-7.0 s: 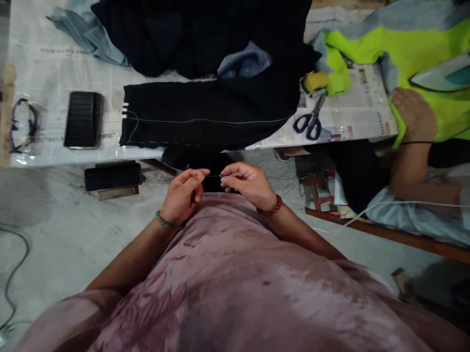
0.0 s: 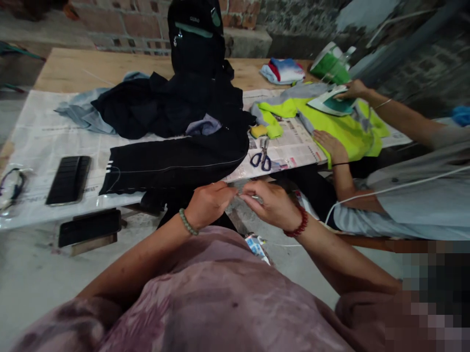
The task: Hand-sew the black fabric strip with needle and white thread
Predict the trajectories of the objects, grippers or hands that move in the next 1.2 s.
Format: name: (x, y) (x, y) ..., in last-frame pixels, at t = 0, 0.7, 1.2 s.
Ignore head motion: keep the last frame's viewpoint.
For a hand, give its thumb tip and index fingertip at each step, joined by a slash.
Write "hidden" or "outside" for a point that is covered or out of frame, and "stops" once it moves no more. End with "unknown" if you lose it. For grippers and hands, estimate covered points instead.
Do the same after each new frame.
needle with white thread: (239, 193) (180, 181) (118, 195)
left hand: (234, 195)/(239, 195) (175, 191)/(177, 190) (125, 201)/(121, 201)
right hand: (243, 197)/(242, 194) (257, 153)/(256, 144) unknown

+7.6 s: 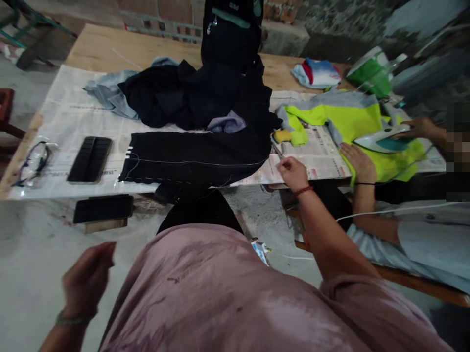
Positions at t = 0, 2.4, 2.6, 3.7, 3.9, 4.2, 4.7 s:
needle with white thread: hidden (170, 206) (172, 211) (201, 199) (201, 197) (197, 195) (195, 176)
blue-handled scissors: (279, 153) (283, 167) stops
right hand: (278, 168)/(277, 168) (278, 134)/(275, 140) (182, 221)/(183, 227) (253, 185)/(253, 190) (251, 183)/(250, 189) (250, 180)/(249, 185) (234, 161)/(237, 165)

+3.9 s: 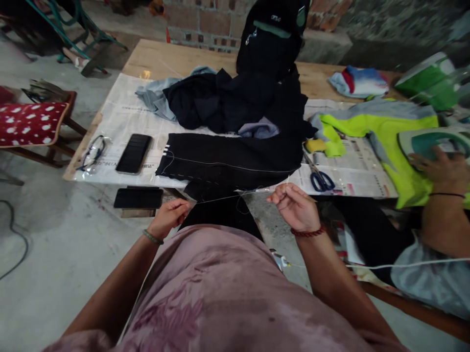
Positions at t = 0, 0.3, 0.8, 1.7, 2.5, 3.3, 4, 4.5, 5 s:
needle with white thread: (231, 197) (227, 194) (226, 176) (201, 182) (205, 186) (223, 209) (217, 205) stops
left hand: (192, 205)/(189, 210) (185, 201)/(183, 204) (175, 192)/(174, 192) (176, 195)/(175, 196) (176, 200)/(174, 202) (203, 245)/(200, 246) (206, 208)/(205, 212) (213, 214)/(213, 217) (215, 215)/(211, 220)
right hand: (286, 188)/(285, 194) (284, 185)/(283, 190) (267, 164)/(268, 168) (216, 178)/(211, 175) (215, 183)/(215, 183) (227, 199)/(227, 204) (223, 210)/(223, 212) (221, 211)/(219, 215) (219, 214)/(218, 217)

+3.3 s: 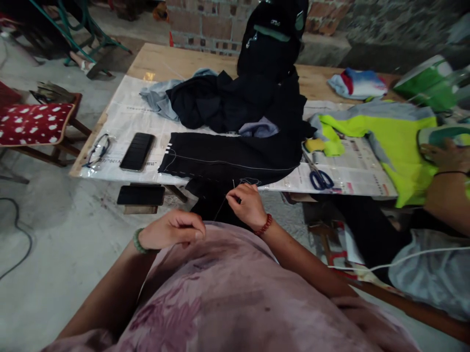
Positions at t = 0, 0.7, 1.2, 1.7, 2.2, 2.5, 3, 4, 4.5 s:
needle with white thread: (223, 203) (218, 200) (218, 201) (215, 203) (223, 200) (233, 197) (222, 196) (225, 206) (227, 208)
left hand: (204, 236)/(201, 236) (207, 203)/(206, 206) (214, 207)/(214, 211) (215, 209)/(212, 214) (212, 212)/(206, 219) (210, 214)/(204, 222) (219, 219)/(215, 226) (214, 213)/(219, 219) (217, 219)/(217, 223)
right hand: (228, 195)/(228, 200) (223, 204)/(224, 207) (221, 206)/(220, 210) (219, 208)/(219, 211) (236, 194)/(234, 197) (253, 190)/(254, 190) (221, 223)/(205, 207) (226, 214)/(224, 216) (230, 212)/(228, 213)

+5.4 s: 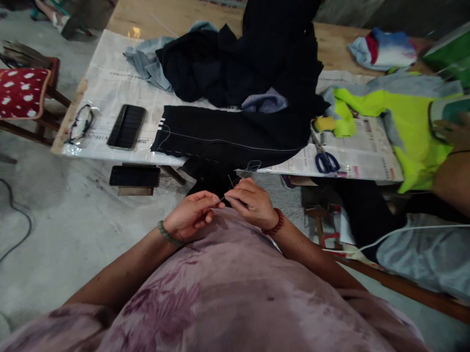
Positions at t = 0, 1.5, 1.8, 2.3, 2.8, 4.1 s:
needle with white thread: (227, 188) (225, 178) (221, 189) (223, 189) (225, 188) (240, 174)
left hand: (220, 199)/(217, 201) (217, 203)/(214, 205) (214, 201)/(211, 204) (216, 203)/(213, 205) (212, 200)/(216, 200) (201, 191)/(200, 195)
right hand: (228, 198)/(223, 200) (224, 207)/(211, 186) (220, 204)/(212, 198) (224, 200)/(220, 202) (227, 197)/(224, 201) (269, 165)/(262, 156)

